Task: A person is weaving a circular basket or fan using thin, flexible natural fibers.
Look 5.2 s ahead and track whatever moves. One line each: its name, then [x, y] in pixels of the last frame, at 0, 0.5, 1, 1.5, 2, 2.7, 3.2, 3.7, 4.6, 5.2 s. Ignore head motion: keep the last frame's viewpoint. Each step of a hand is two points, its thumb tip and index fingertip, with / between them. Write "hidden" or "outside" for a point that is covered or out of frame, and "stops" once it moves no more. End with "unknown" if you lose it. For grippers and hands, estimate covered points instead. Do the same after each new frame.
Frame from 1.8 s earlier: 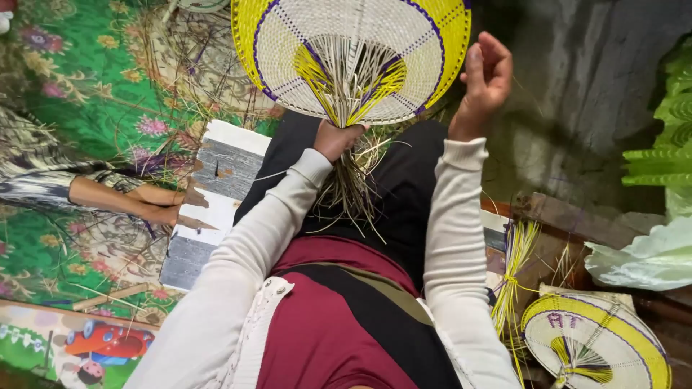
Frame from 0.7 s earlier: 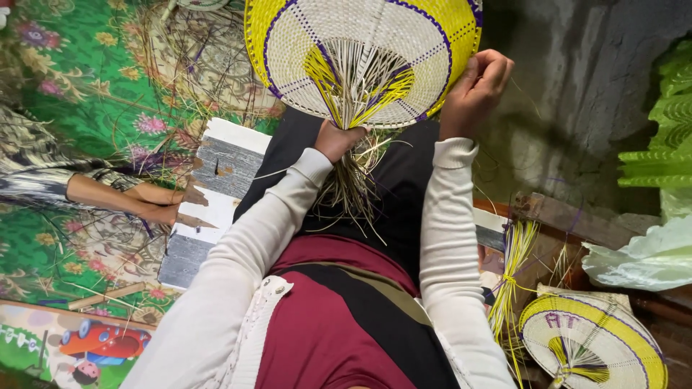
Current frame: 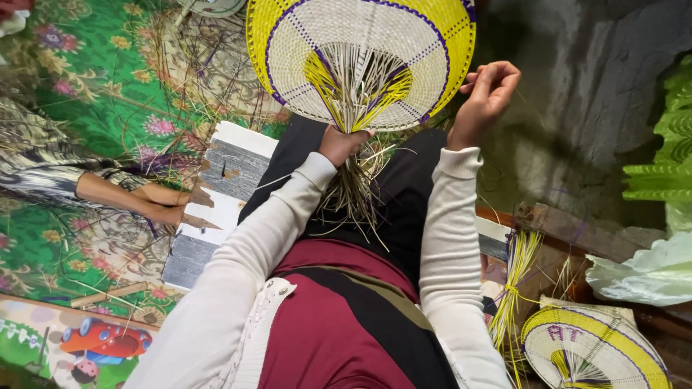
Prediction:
yellow, cream and purple woven fan with loose fibers: [360, 50] [363, 52] [367, 44] [367, 47] [364, 47] [355, 44] [354, 45] [352, 44] [384, 49] [427, 123]
left hand: [369, 135]/[363, 134] [368, 137]/[361, 134] [371, 138]/[365, 127] [371, 136]/[365, 128] [372, 137]/[365, 131] [368, 132]/[361, 127] [367, 131]/[361, 128] [366, 130]/[360, 129] [368, 131]/[360, 126] [345, 92]/[345, 88]
right hand: [492, 66]/[489, 66] [492, 90]/[480, 91] [432, 119]/[421, 136] [407, 128]/[406, 140] [405, 129]/[406, 141] [406, 129]/[406, 141] [405, 129]/[406, 141] [405, 128]/[405, 140] [410, 125]/[422, 115] [454, 63]/[440, 48]

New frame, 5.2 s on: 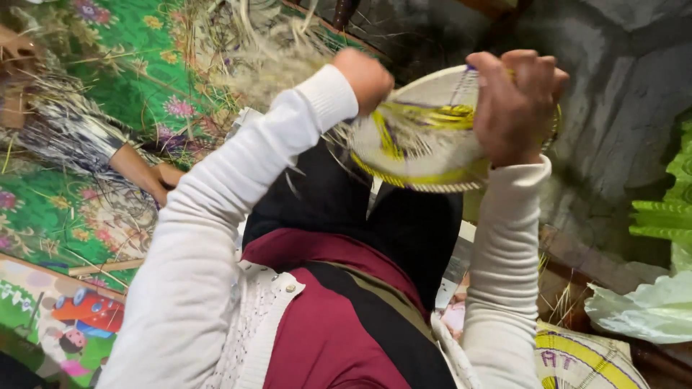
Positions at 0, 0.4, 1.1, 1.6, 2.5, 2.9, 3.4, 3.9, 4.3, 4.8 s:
yellow, cream and purple woven fan with loose fibers: [449, 130] [444, 89] [420, 97] [468, 73] [384, 89] [340, 73] [352, 81] [363, 47] [345, 50] [297, 94]
right hand: [486, 72]/[474, 56] [525, 77]/[527, 61] [478, 132]/[482, 119] [523, 105]/[538, 99] [438, 119]/[442, 109] [372, 125]/[378, 119] [374, 130]/[416, 86] [383, 115]/[381, 106] [366, 117]/[366, 113] [338, 138]/[337, 138]

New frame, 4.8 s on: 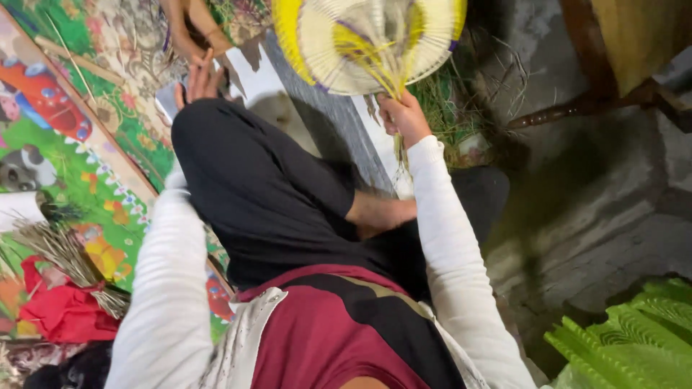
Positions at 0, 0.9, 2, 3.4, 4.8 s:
yellow, cream and purple woven fan with loose fibers: [370, 24] [335, 60] [333, 56] [327, 59] [363, 46]
left hand: [218, 88]/[217, 69] [353, 107]/[367, 96] [335, 35]/[345, 25] [372, 176]/[379, 172] unknown
right hand: [383, 98]/[381, 97] [371, 122]/[377, 98] [376, 102]/[365, 112] [383, 93]/[387, 76] [337, 92]/[347, 87]

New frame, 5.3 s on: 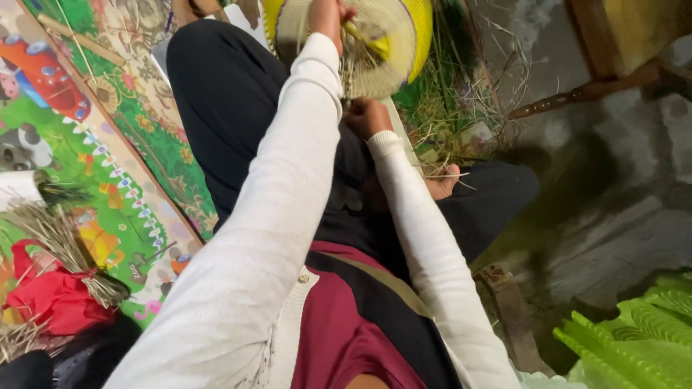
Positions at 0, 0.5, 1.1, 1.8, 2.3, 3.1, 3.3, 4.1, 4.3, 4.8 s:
yellow, cream and purple woven fan with loose fibers: [351, 27] [352, 63] [351, 58] [358, 62] [357, 53] [366, 57] [373, 56] [361, 58] [366, 54] [364, 46]
left hand: outside/[340, 3] [335, 30]/[348, 46] [339, 26]/[348, 46] [338, 58]/[355, 20] [379, 31]/[371, 22] [360, 155]/[360, 139] [365, 172]/[368, 160] [336, 67]/[338, 64] [319, 42]/[321, 42] [343, 97]/[339, 89]
right hand: [349, 117]/[352, 111] [368, 140]/[371, 143] [368, 140]/[376, 124] [340, 95]/[348, 80] [339, 111]/[333, 98] [516, 156]/[485, 118] [380, 129]/[373, 138] [354, 138]/[351, 137] [371, 141]/[369, 133] [369, 70]/[360, 75]

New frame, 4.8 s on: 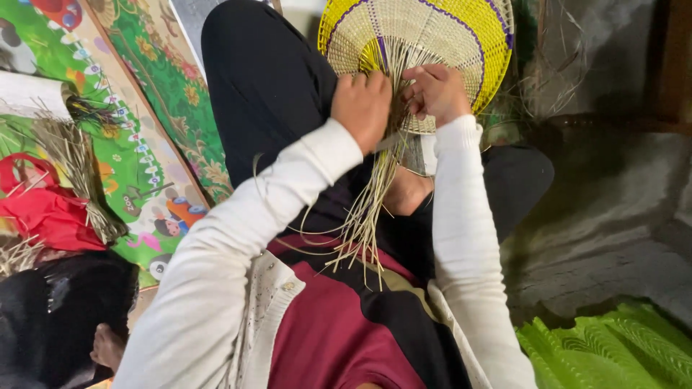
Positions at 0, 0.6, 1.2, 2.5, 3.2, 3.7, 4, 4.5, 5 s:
yellow, cream and purple woven fan with loose fibers: [415, 45] [417, 44] [421, 48] [399, 43] [396, 38] [402, 39] [407, 41] [406, 45] [420, 45]
left hand: [382, 97]/[379, 87] [388, 130]/[382, 124] outside [374, 62]/[387, 64] [365, 56]/[376, 66] [395, 64]/[395, 72] [416, 64]/[401, 81] [422, 76]/[418, 80] [417, 81]/[408, 103]
right hand: [415, 72]/[404, 76] [394, 64]/[399, 71] [411, 66]/[402, 70] [386, 214]/[388, 216] [397, 88]/[419, 74] [413, 107]/[420, 90] [407, 127]/[411, 103] [402, 133]/[403, 104] [483, 84]/[467, 75]

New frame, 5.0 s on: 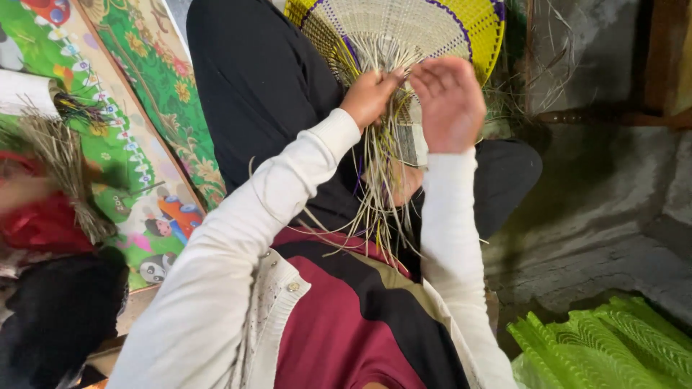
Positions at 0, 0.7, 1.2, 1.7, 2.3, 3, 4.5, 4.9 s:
left hand: [398, 73]/[391, 96] [377, 112]/[380, 122] [371, 154]/[371, 141] [352, 75]/[357, 66] [362, 72]/[371, 65] [402, 52]/[403, 82] [389, 74]/[377, 94] [382, 69]/[380, 81]
right hand: [459, 71]/[443, 63] [404, 51]/[381, 57] [369, 56]/[361, 70] [384, 77]/[376, 86] [397, 84]/[387, 96] [392, 84]/[383, 98] [380, 131]/[383, 140] [399, 220]/[406, 210]

